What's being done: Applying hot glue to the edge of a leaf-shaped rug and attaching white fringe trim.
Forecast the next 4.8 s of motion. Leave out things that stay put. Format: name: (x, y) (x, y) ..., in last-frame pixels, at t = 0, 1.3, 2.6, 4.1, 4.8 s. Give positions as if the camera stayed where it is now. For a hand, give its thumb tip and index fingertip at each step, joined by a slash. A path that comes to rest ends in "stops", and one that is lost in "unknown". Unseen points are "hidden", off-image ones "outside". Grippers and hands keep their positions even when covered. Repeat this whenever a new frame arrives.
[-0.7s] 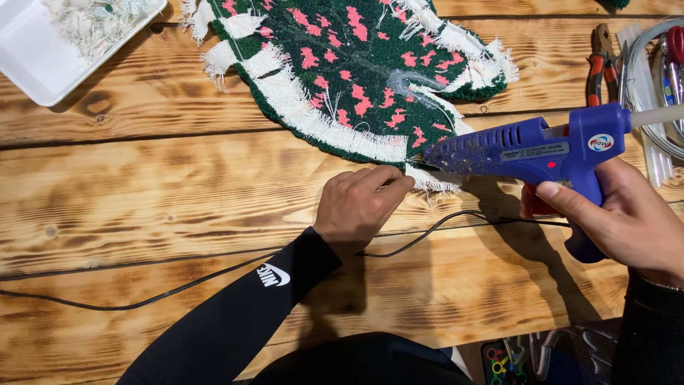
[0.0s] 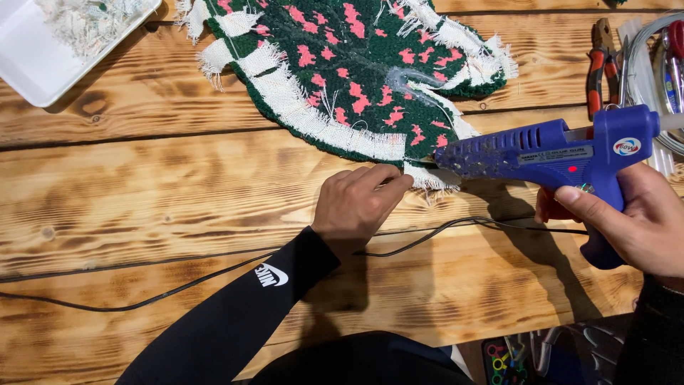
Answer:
blue hot glue gun: (571, 160) (568, 164) (574, 166) (541, 166) (541, 172)
right hand: (564, 192)/(548, 182) (561, 195)/(548, 184) (568, 197)/(555, 184) (551, 193)/(560, 187) (545, 201)/(568, 190)

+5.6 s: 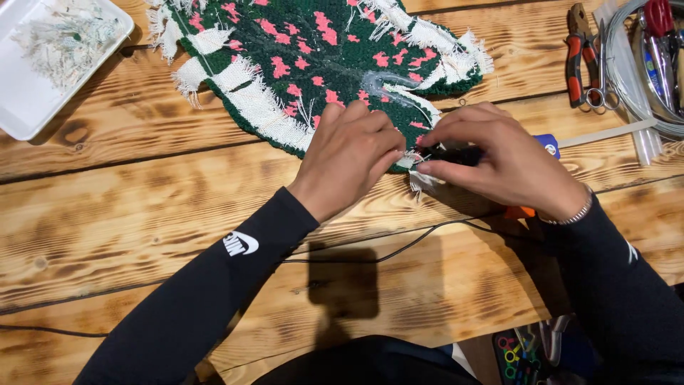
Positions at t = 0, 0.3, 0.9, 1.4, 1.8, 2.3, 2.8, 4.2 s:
white fringe trim piece: (410, 161) (401, 146) (396, 147) (396, 147) (401, 146) (399, 147) stops
left hand: (401, 156)/(398, 150) (401, 141)/(391, 136) (390, 136)/(385, 132) (360, 135)/(358, 129) (359, 148)/(361, 138) (368, 165)/(388, 147) (367, 163)/(385, 149) (338, 158)/(355, 135)
right hand: (430, 168)/(432, 142) (403, 154)/(411, 143) (400, 155)/(413, 144) (398, 155)/(411, 143) (405, 156)/(415, 143) (404, 155)/(409, 144) (406, 154)/(412, 137) (393, 152)/(406, 134)

